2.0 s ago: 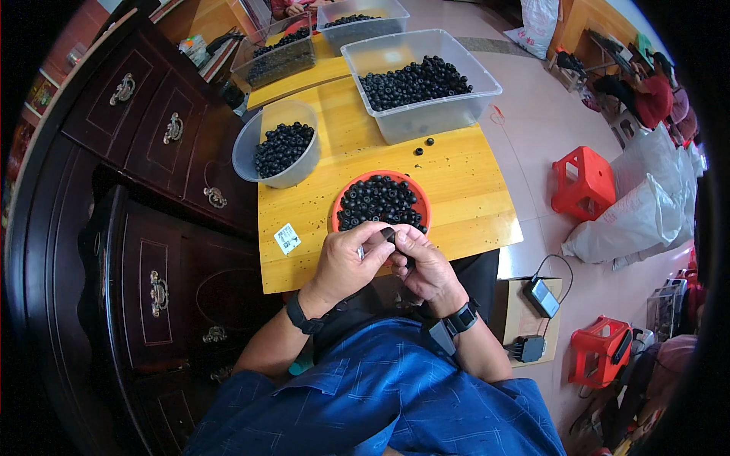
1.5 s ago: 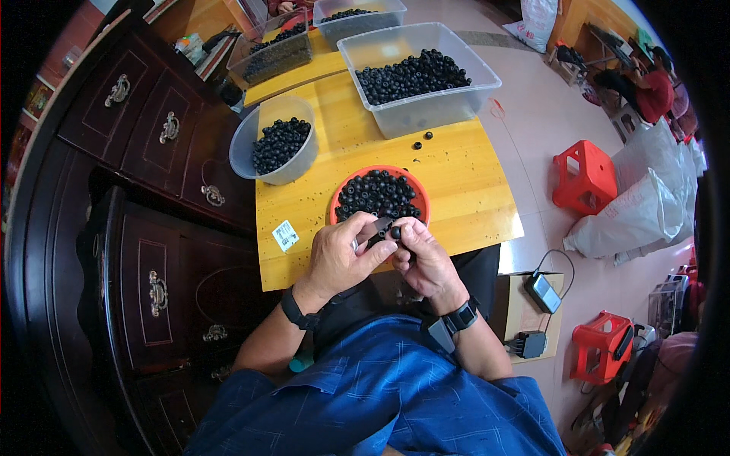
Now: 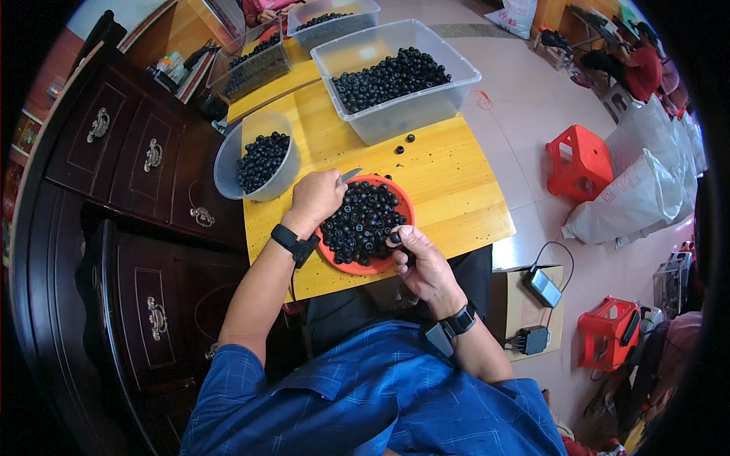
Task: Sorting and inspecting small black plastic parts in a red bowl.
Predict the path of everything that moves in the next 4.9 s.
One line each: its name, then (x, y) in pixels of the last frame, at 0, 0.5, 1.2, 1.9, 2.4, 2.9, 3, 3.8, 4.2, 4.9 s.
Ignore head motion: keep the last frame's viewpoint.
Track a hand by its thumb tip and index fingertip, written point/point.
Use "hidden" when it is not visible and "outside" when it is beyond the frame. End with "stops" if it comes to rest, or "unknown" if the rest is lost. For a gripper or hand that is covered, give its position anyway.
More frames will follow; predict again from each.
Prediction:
small metal trimming knife: (348, 176) (322, 193) (393, 160) (314, 220) (329, 208) (342, 240) (340, 239) (350, 255) stops
red bowl of black parts: (364, 223) (357, 239) (357, 239) (360, 238) (374, 229) stops
black plastic ring part: (395, 238) (388, 237) (394, 237) (388, 240) (380, 244) (373, 249) (371, 250) (358, 261) (362, 258) (359, 264)
black plastic ring part: (388, 178) (388, 178) (405, 155) stops
left hand: (347, 187)/(336, 187) (322, 202)/(311, 207) (378, 169)/(382, 168) (315, 227)/(309, 236) (337, 228)/(331, 219) (362, 260)/(363, 259) (359, 260)/(361, 260) (363, 270)/(337, 263) (369, 268)/(342, 261) (366, 273)/(338, 265)
right hand: (405, 228)/(397, 233) (398, 227)/(390, 233) (404, 227)/(396, 232) (397, 229)/(389, 235) (391, 233)/(383, 240) (370, 250)/(371, 259) stops

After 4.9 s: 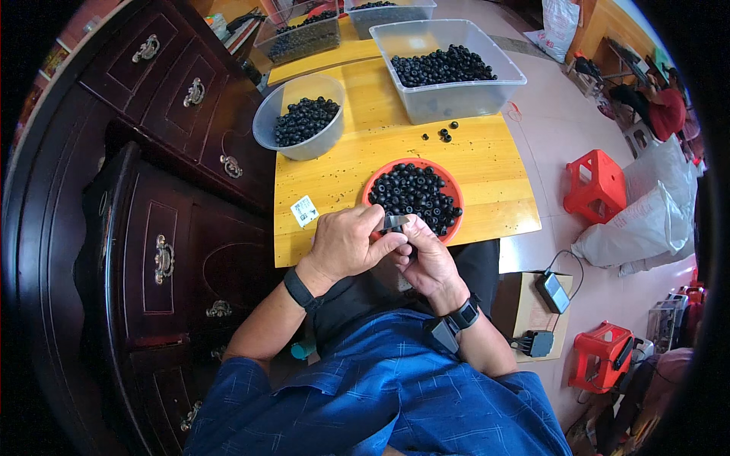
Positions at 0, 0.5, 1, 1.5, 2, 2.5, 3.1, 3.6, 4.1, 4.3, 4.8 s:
small metal trimming knife: (392, 221) (379, 221) (363, 214) (326, 162) (399, 202) (396, 198) (394, 193) (409, 197) (414, 206) (415, 210) (413, 199)
black plastic ring part: (397, 229) (384, 229) (361, 198) (340, 170) hidden hidden hidden hidden hidden hidden hidden
left hand: (405, 238)/(375, 228) (391, 236)/(377, 229) (371, 231)/(371, 232) (342, 177)/(339, 169) (401, 217)/(400, 198) (403, 214)/(403, 204) (414, 212)/(415, 209) (405, 209)/(396, 207) (424, 220)/(401, 213) (424, 221)/(399, 215) (428, 217)/(399, 206)
right hand: (409, 219)/(405, 225) (399, 220)/(393, 230) (381, 220)/(380, 226) (389, 197)/(380, 204) (431, 181)/(402, 176) (432, 189)/(414, 188) (426, 197)/(420, 202) (433, 195)/(421, 200) (426, 201)/(422, 203) (425, 202)/(422, 206) (426, 197)/(421, 200)

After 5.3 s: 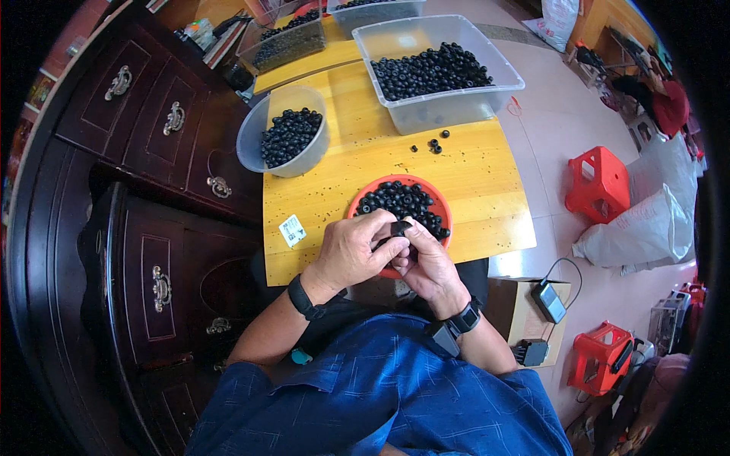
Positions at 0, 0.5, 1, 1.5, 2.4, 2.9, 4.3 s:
small metal trimming knife: (396, 228) (264, 126) (399, 229) (386, 228) (395, 264) (394, 229) (295, 128)
left hand: (404, 238)/(391, 226) (284, 138)/(269, 122) (393, 238)/(399, 219) (396, 235)/(400, 214) (397, 244)/(394, 236) (408, 249)/(382, 235) (312, 147)/(296, 124)
right hand: (408, 221)/(405, 226) (418, 208)/(387, 209) (424, 207)/(382, 207) (410, 221)/(394, 219) (415, 226)/(405, 224) (413, 229)/(402, 230) (420, 216)/(398, 218)

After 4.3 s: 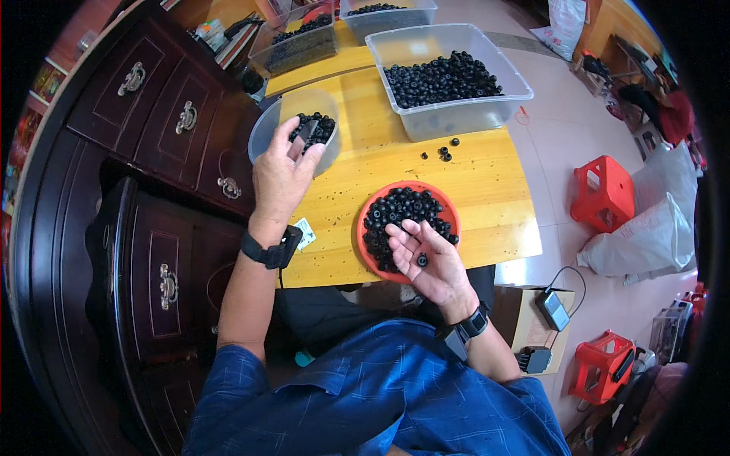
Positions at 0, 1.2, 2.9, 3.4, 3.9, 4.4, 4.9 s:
small metal trimming knife: (307, 131) (402, 242) (403, 240) (389, 228) (299, 132) (359, 208) (361, 208)
black plastic ring part: (422, 261) (409, 244) hidden (396, 234) hidden hidden hidden
left hand: (324, 150)/(309, 128) (404, 252)/(412, 231) (410, 249)/(389, 246) (400, 247)/(397, 240) (311, 147)/(298, 133) (365, 222)/(359, 230) (368, 224)/(360, 232)
right hand: (428, 221)/(406, 222) (413, 235)/(401, 231) (417, 236)/(405, 233) (412, 234)/(405, 236) (384, 274)/(384, 249) (372, 277)/(365, 251) (397, 254)/(392, 231)

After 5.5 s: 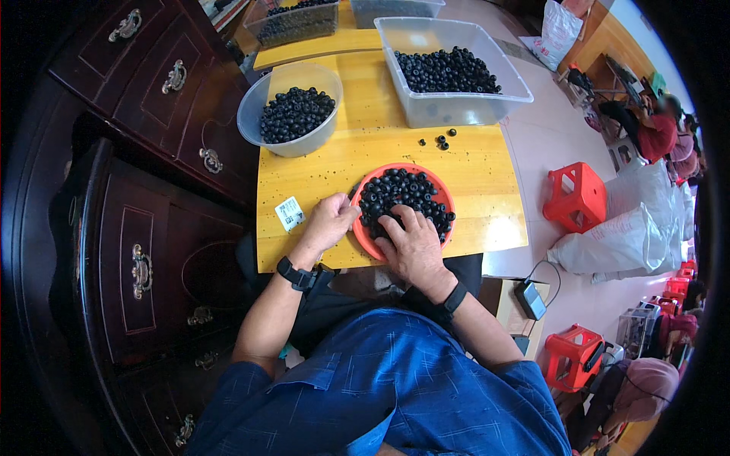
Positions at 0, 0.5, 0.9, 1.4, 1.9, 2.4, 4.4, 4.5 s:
small metal trimming knife: (352, 192) (351, 193) (351, 193) (347, 192) (344, 191) (340, 190) (439, 250) (438, 253)
handful of black plastic parts: hidden hidden hidden (389, 211) (466, 213) (484, 246) (441, 268) (439, 270)
right hand: (380, 243)/(382, 218) (380, 231)/(384, 215) (379, 222)/(382, 209) (380, 212)/(387, 200) (470, 180)/(456, 176) (499, 222)/(486, 211) (460, 237)/(436, 227) (455, 236)/(431, 226)

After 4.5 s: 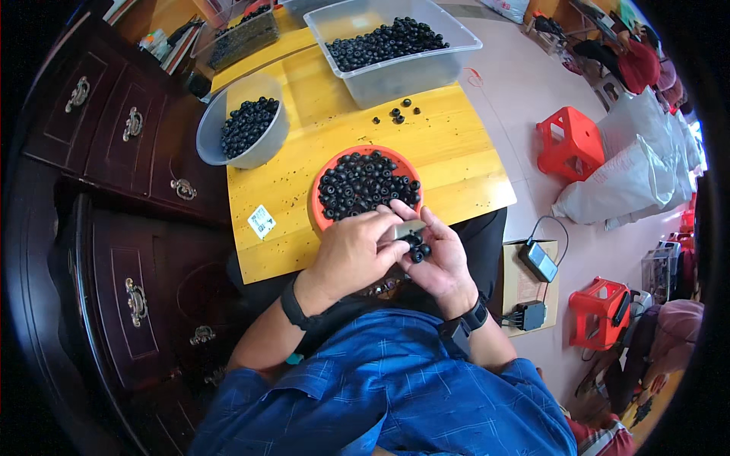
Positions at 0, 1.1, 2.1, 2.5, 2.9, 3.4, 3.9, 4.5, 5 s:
small metal trimming knife: (407, 228) (368, 196) (352, 207) (359, 220) (357, 218) (355, 242) (359, 220) (374, 232) (361, 230)
handful of black plastic parts: (416, 246) (380, 213) (378, 232) (366, 245) (374, 246) (383, 253) (389, 252) (392, 252) (384, 253)
black plastic ring part: hidden (383, 206) (361, 216) (360, 221) (360, 226) (367, 236) stops
left hand: (403, 246)/(401, 224) (365, 212)/(357, 205) (355, 225)/(349, 228) (352, 230)/(339, 233) (357, 234)/(346, 224) (365, 240)/(359, 230) (371, 244)/(343, 235) (382, 244)/(351, 240) (369, 243)/(363, 230)
right hand: (427, 207)/(398, 201) (393, 192)/(376, 192) (381, 206)/(373, 213) (364, 216)/(356, 223) (371, 220)/(365, 228) (380, 224)/(375, 229) (385, 219)/(373, 220) (385, 220)/(375, 222) (379, 222)/(375, 230)

